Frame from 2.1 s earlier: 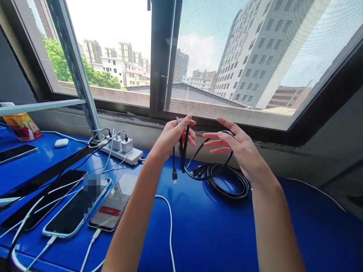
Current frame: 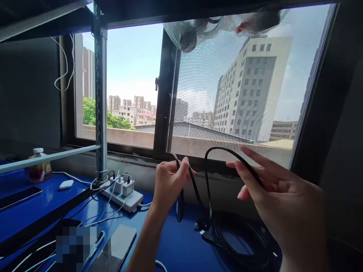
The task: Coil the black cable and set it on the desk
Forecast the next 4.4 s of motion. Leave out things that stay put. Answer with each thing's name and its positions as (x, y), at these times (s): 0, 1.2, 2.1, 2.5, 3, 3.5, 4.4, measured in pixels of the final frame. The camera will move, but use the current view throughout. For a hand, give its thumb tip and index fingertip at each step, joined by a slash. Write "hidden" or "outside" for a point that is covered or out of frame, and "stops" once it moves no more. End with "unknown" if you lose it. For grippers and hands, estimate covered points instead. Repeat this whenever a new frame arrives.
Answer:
black HDMI cable: (213, 193) (202, 208) (206, 221) (204, 213) (223, 175) (211, 185) (207, 174)
left hand: (188, 158)/(191, 184) (180, 153)/(197, 185) (219, 188)/(216, 219) (198, 176)/(200, 183) (131, 149)/(131, 142) (129, 144)/(141, 137) (134, 155)/(151, 161)
right hand: (236, 164)/(239, 147) (197, 183)/(196, 169) (206, 180)/(199, 173) (210, 174)/(205, 169) (278, 160)/(283, 161) unknown

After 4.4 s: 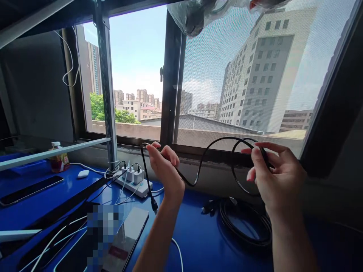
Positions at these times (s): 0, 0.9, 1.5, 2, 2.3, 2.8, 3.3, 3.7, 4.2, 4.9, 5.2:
black HDMI cable: (216, 159) (222, 173) (217, 176) (237, 171) (237, 169) (215, 163) (241, 166) (227, 161) (217, 148) (217, 168) (223, 172)
left hand: (146, 143)/(162, 148) (207, 141)/(205, 159) (201, 144)/(200, 169) (194, 148)/(189, 155) (210, 158)/(210, 156) (190, 145)/(180, 165) (217, 171)/(214, 191) (225, 175)/(226, 212) (190, 142)/(194, 159) (196, 146)/(196, 164) (191, 142)/(199, 162)
right hand: (250, 146)/(250, 148) (215, 181)/(225, 148) (210, 164)/(211, 147) (239, 154)/(247, 145) unknown

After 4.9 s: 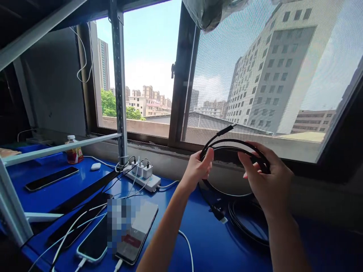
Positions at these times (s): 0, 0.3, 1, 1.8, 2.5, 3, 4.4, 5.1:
black HDMI cable: (234, 166) (239, 171) (243, 170) (242, 171) (243, 173) (225, 177) (226, 166) (196, 184)
left hand: (213, 144)/(210, 162) (205, 140)/(213, 160) (211, 145)/(223, 152) (230, 152)/(229, 161) (238, 154)/(235, 165) (216, 147)/(204, 167) (207, 160)/(205, 178) (190, 170)/(183, 181)
right hand: (238, 151)/(242, 144) (246, 150)/(248, 147) (253, 150)/(251, 141) (251, 149)/(252, 141) (249, 151)/(257, 167) (224, 161)/(231, 141) (240, 149)/(241, 149) (207, 180)/(207, 176)

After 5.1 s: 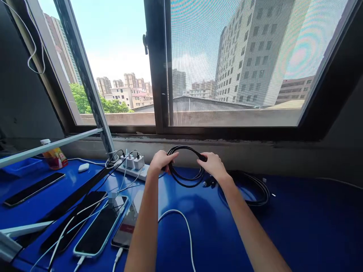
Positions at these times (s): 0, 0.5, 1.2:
black HDMI cable: (187, 166) (182, 181) (185, 184)
left hand: (178, 154)/(172, 166) (172, 178)/(168, 180) (185, 178)/(179, 175)
right hand: (197, 161)/(197, 156) (191, 173)/(193, 171) (219, 168)/(223, 173)

